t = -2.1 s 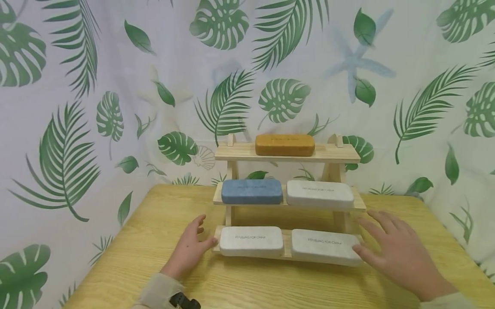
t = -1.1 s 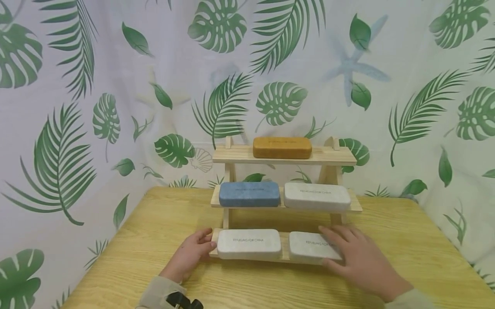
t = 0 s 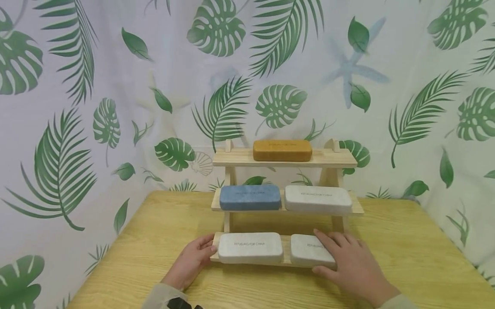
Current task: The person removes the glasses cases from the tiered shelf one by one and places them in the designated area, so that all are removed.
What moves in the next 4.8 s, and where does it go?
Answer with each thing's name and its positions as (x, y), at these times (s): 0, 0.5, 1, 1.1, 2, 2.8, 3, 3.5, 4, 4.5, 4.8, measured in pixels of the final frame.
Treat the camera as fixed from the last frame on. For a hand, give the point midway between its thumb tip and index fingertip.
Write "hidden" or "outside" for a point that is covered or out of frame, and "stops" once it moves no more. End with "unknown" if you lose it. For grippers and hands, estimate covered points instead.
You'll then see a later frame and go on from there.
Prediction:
white glasses case: (325, 250) (330, 250) (346, 248) (349, 248) (393, 241) (391, 222) (388, 218) (380, 215) (381, 220) stops
right hand: (314, 241) (319, 242) (334, 239) (336, 239) (380, 234) (378, 216) (376, 213) (369, 208) stops

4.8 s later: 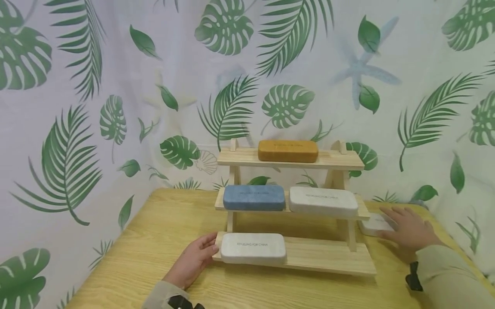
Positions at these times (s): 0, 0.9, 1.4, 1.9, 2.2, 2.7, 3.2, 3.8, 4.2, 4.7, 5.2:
right hand: (374, 215) (377, 209) (365, 208) (351, 215) (337, 221) (310, 231) (287, 238) (270, 240) (263, 239) (259, 240) (259, 240)

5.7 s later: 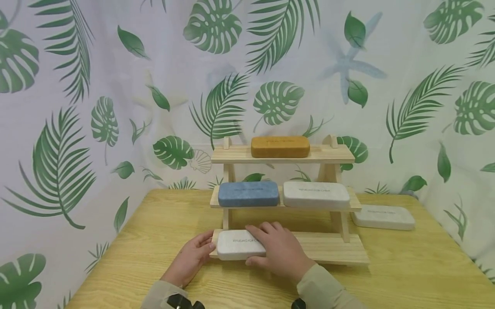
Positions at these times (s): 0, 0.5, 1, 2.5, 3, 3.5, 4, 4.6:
white glasses case: (249, 244) (253, 246) (262, 247) (340, 249) (377, 244) (393, 240) (401, 237) (397, 235)
right hand: (254, 236) (256, 238) (266, 238) (334, 239) (369, 235) (386, 232) (392, 229) (389, 228)

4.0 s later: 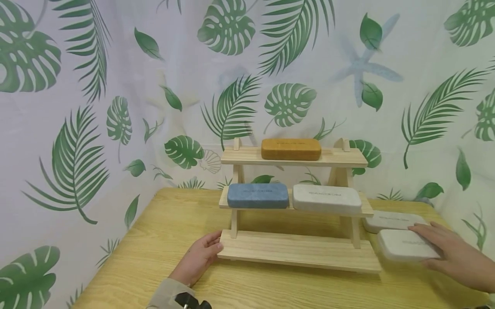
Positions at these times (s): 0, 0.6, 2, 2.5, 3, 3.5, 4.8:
white glasses case: (415, 245) (411, 243) (400, 232) (397, 228) stops
right hand: (406, 237) (402, 235) (393, 225) (392, 222) (389, 219) (388, 217) (383, 210)

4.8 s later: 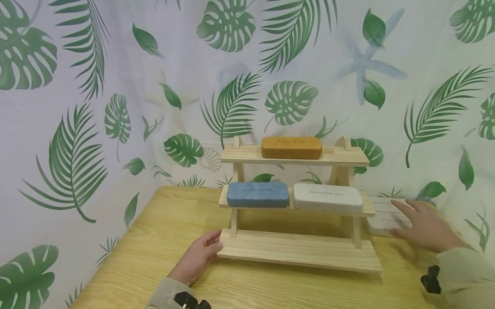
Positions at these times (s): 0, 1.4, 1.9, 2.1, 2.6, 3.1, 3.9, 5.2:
white glasses case: (328, 197) (328, 197) (328, 197) (328, 197) (328, 197) (328, 197) (328, 198) (371, 212)
right hand: (385, 210) (355, 201) (333, 200) (326, 199) (316, 196) (313, 196) (312, 195) (354, 209)

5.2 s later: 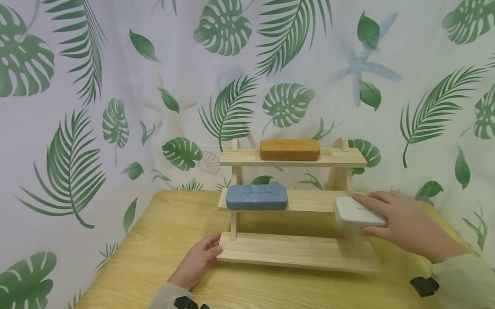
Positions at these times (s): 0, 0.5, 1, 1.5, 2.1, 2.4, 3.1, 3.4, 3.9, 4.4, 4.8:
white glasses case: (370, 212) (400, 218) (413, 221) (411, 233) (406, 238) (404, 237) stops
right hand: (353, 209) (385, 214) (394, 216) (391, 228) (387, 231) (385, 230) (381, 230) (381, 231) (382, 229) (383, 221) (384, 214)

